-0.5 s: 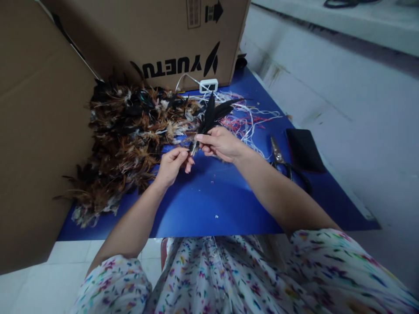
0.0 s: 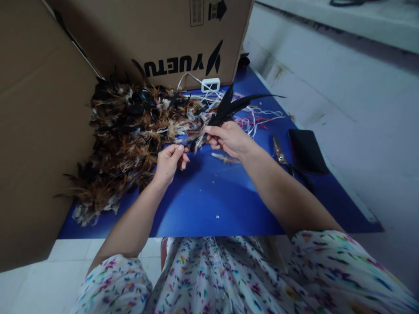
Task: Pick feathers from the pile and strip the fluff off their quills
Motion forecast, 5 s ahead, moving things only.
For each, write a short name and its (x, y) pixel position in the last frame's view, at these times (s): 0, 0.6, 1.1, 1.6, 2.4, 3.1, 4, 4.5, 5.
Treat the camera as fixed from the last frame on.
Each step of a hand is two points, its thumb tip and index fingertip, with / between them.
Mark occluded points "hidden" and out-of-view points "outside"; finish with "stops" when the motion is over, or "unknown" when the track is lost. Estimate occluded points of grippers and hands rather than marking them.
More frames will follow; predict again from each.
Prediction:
bunch of long black feathers: (224, 110) (246, 99) (222, 111) (217, 115) (206, 120) (204, 120) (179, 108) (173, 111) (180, 113)
left hand: (186, 144)/(186, 152) (172, 142)/(174, 144) (179, 142)/(178, 145) unknown
right hand: (203, 129)/(210, 136) (213, 110)/(221, 120) (197, 133)/(203, 139) (196, 136)/(201, 142) (189, 148)/(199, 155) (190, 148)/(199, 155) (212, 131)/(211, 130) (238, 148)/(233, 149) (239, 155)/(234, 157)

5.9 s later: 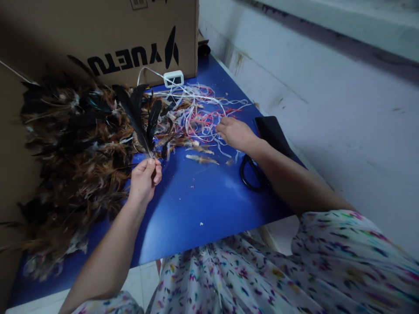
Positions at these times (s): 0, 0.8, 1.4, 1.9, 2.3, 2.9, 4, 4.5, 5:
right hand: (220, 132)/(217, 134) (220, 151)/(224, 148) (232, 129)/(225, 130) (214, 140)/(213, 143) (219, 136)/(215, 136) (217, 137)/(213, 134) (223, 132)/(217, 132) (191, 120)/(183, 120) (185, 116)/(183, 119)

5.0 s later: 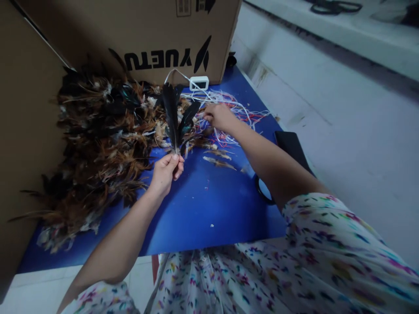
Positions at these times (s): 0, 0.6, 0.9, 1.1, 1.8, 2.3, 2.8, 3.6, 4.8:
bunch of long black feathers: (175, 119) (169, 118) (172, 119) (173, 119) (188, 123) (215, 133) (225, 167) (208, 132) (209, 124)
short thin red string: (202, 117) (210, 121) (199, 139) (191, 149) (189, 156) (190, 161) (190, 165) stops
left hand: (182, 154)/(182, 161) (181, 151)/(181, 160) (183, 153)/(182, 162) (185, 154)/(184, 163) (186, 156)/(185, 165) (185, 165)/(187, 173) (191, 172)/(192, 177) (193, 162)/(192, 172) (191, 165)/(191, 175)
right hand: (206, 118)/(203, 120) (216, 122)/(212, 125) (208, 138)/(206, 140) (204, 143)/(203, 145) (199, 155)/(197, 159) (189, 158)/(188, 162) (192, 164)/(192, 166) (194, 166)/(193, 168) unknown

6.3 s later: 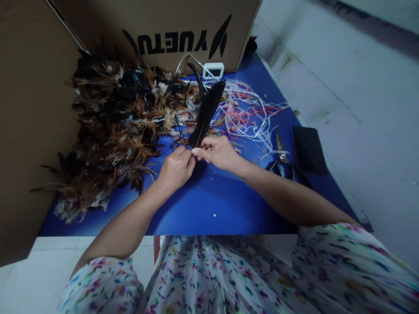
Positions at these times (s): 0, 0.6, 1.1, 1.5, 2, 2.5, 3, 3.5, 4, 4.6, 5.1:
bunch of long black feathers: (206, 112) (209, 108) (207, 111) (202, 120) (201, 122) (201, 124) (200, 127) (194, 129) (192, 130) (187, 132) (187, 133)
left hand: (193, 156)/(193, 164) (191, 143)/(190, 148) (191, 148)/(192, 149) (194, 148)/(189, 153) (192, 151)/(190, 153) (195, 148)/(190, 152) (196, 147)/(190, 149) (199, 150)/(190, 151) (198, 150)/(188, 150) stops
right hand: (187, 151)/(200, 157) (194, 149)/(207, 151) (193, 149)/(207, 151) (191, 154)/(206, 155) (193, 151)/(206, 153) (198, 158)/(200, 158) (199, 154)/(198, 155) (199, 153)/(198, 154) (195, 152)/(196, 152) stops

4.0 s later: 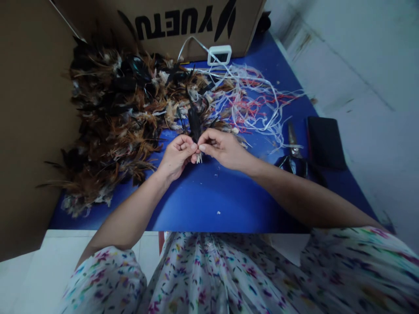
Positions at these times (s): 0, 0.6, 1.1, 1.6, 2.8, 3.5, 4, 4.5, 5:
short thin red string: (198, 147) (197, 149) (198, 153) (198, 150) (199, 146) (200, 149) (199, 154) stops
left hand: (201, 145)/(191, 145) (199, 145)/(191, 145) (199, 147)/(192, 147) (200, 145)/(192, 145) (201, 146)/(190, 143) (203, 152)/(194, 144) (204, 157)/(198, 144) stops
right hand: (198, 147)/(199, 147) (194, 150)/(199, 147) (196, 150)/(199, 148) (196, 148)/(197, 143) (198, 144)/(204, 138) (199, 147)/(212, 149) (199, 154)/(213, 154) (197, 159)/(202, 151) (196, 156)/(202, 155)

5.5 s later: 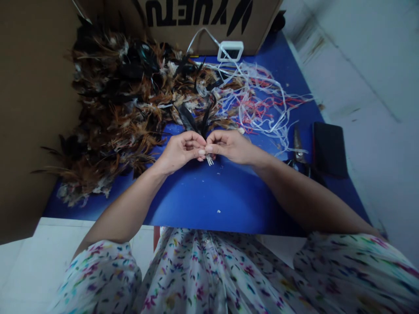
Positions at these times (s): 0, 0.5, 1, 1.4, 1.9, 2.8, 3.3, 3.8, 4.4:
bunch of long black feathers: (196, 125) (195, 126) (196, 126) (195, 125) (195, 124) (211, 117) (214, 119) (210, 117) (209, 120)
short thin red string: (206, 151) (206, 151) (206, 149) (205, 149) (203, 147) (204, 144) (202, 142) (203, 140) (205, 141)
left hand: (213, 153)/(204, 145) (212, 154)/(202, 147) (212, 150)/(201, 148) (212, 147)/(200, 147) (211, 144)/(198, 145) (209, 146)/(195, 144) (203, 143)/(197, 143) (200, 142)/(199, 143) (202, 146)/(203, 147)
right hand: (203, 153)/(209, 150) (202, 153)/(208, 152) (203, 150)/(209, 150) (202, 147)/(208, 148) (204, 147)/(206, 151) (208, 147)/(200, 143) (209, 147)/(201, 143) (204, 143)/(206, 133) (203, 144)/(212, 134)

